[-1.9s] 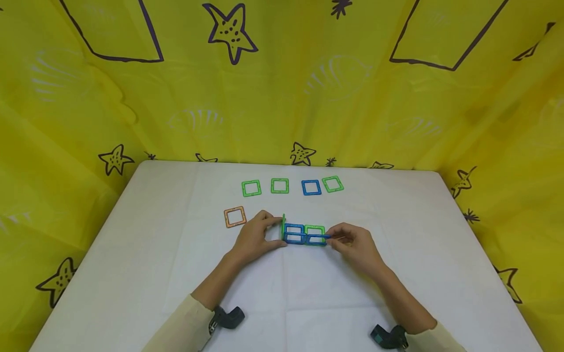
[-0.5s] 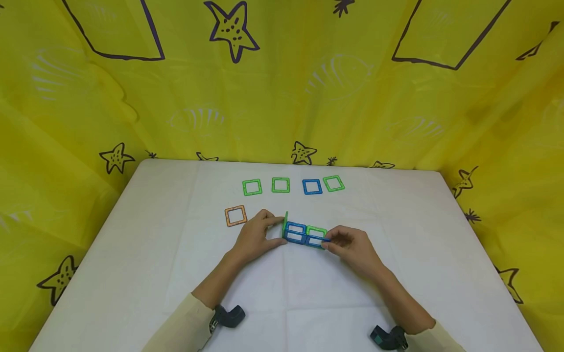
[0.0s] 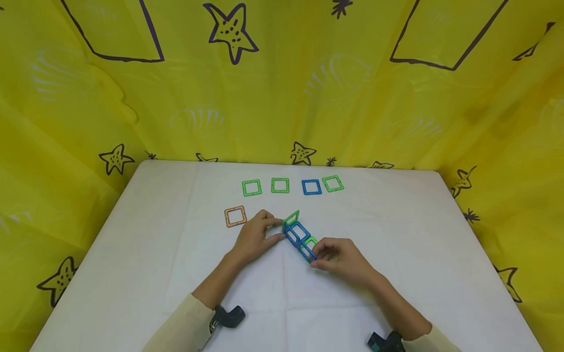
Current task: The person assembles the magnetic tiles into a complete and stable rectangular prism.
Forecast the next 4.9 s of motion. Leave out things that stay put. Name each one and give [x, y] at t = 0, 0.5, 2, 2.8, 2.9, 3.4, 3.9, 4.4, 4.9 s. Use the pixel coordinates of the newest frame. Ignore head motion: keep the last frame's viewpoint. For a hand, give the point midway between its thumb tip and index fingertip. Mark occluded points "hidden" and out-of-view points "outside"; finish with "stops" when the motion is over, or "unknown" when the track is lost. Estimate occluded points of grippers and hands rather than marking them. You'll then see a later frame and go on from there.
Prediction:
blue and green magnetic tile structure: [300, 238] [299, 242] [301, 265] [306, 270] [306, 270] [313, 242] [317, 226] stops
right hand: [316, 263] [304, 268] [315, 249] [326, 261] [326, 261] [334, 244] [338, 230] stops

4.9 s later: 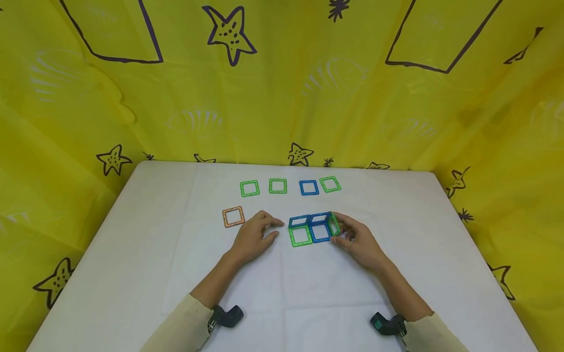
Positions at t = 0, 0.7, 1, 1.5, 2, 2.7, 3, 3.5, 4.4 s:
blue and green magnetic tile structure: [313, 230] [313, 231] [312, 232] [310, 233] [307, 234] [307, 234] [307, 236] [305, 238] [287, 248]
left hand: [284, 229] [284, 230] [286, 232] [288, 234] [286, 236] [286, 235] [288, 242] [286, 234] [285, 229]
right hand: [336, 228] [335, 227] [334, 228] [331, 228] [329, 229] [330, 230] [330, 229] [323, 226] [301, 226]

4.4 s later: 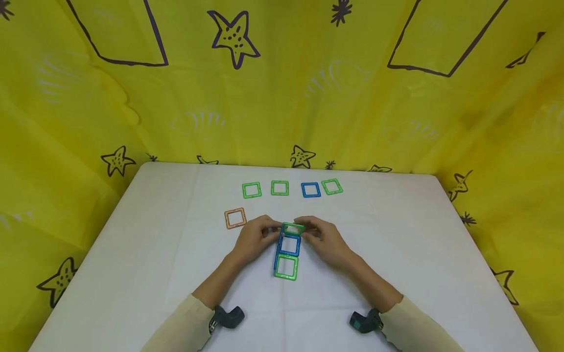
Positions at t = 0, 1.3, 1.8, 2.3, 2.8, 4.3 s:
green square magnetic tile: [332, 187] [335, 206] [336, 207] [331, 210] [324, 216] [302, 237]
right hand: [303, 227] [335, 213] [340, 206] [335, 210] [328, 219] [307, 237]

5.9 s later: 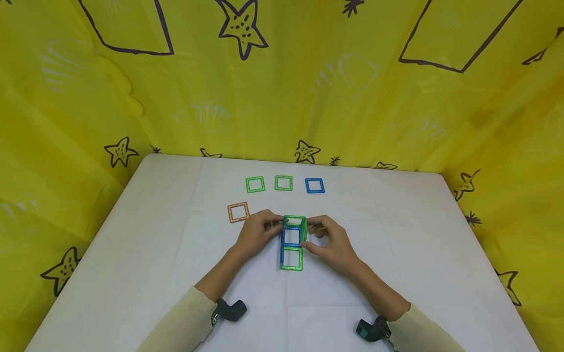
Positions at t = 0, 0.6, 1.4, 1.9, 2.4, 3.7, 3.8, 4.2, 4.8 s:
blue square magnetic tile: [315, 185] [315, 185] [315, 185] [315, 185] [315, 185] [319, 211] stops
right hand: [308, 234] [308, 234] [310, 228] [321, 207] [322, 200] [323, 209] [324, 209] [327, 212] [332, 212]

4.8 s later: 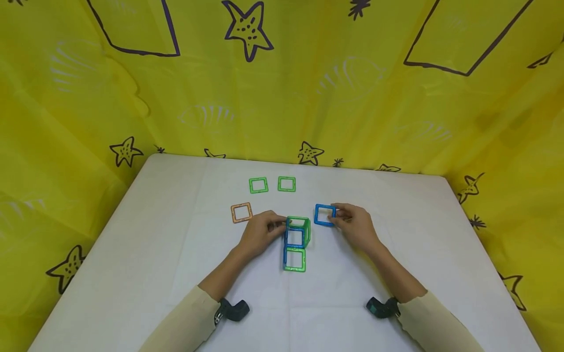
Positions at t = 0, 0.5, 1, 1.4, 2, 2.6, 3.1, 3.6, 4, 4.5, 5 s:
blue and green magnetic tile structure: [296, 244] [297, 244] [297, 244] [297, 244] [297, 244] [296, 244] [297, 245] [299, 240] [302, 232] stops
green square magnetic tile: [308, 233] [307, 233] [307, 233] [308, 233] [307, 232] [308, 234] [307, 233] [311, 230] [314, 223] stops
blue square magnetic tile: [325, 215] [327, 222] [328, 235] [324, 243] [316, 254] [310, 258] [308, 258] [309, 252] [309, 243] stops
right hand: [336, 214] [338, 227] [334, 246] [330, 257] [319, 267] [312, 270] [311, 269] [310, 266] [313, 255] [328, 220] [320, 222]

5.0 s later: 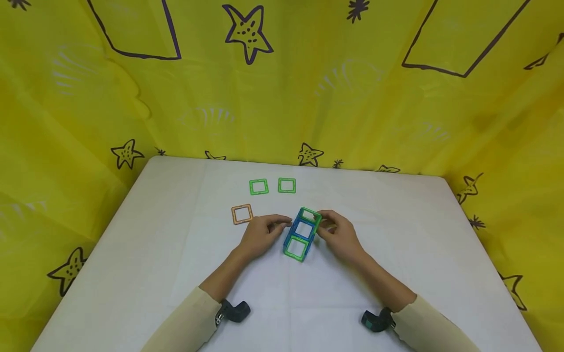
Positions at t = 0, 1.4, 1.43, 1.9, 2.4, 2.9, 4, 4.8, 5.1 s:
blue and green magnetic tile structure: [302, 234] [311, 224] [312, 223] [313, 216] [315, 206] stops
green square magnetic tile: [316, 227] [323, 229] [323, 227] [323, 222] [323, 215] stops
blue square magnetic tile: [308, 247] [302, 236] [303, 234] [302, 224] [303, 214] stops
orange square magnetic tile: [242, 214] [242, 214] [242, 214] [242, 214] [242, 214] [242, 214] [244, 215] [265, 210] [272, 210]
left hand: [292, 223] [289, 221] [289, 221] [286, 217] [286, 218] [286, 217] [250, 216] [272, 212] [278, 212]
right hand: [320, 222] [329, 222] [330, 221] [332, 214] stops

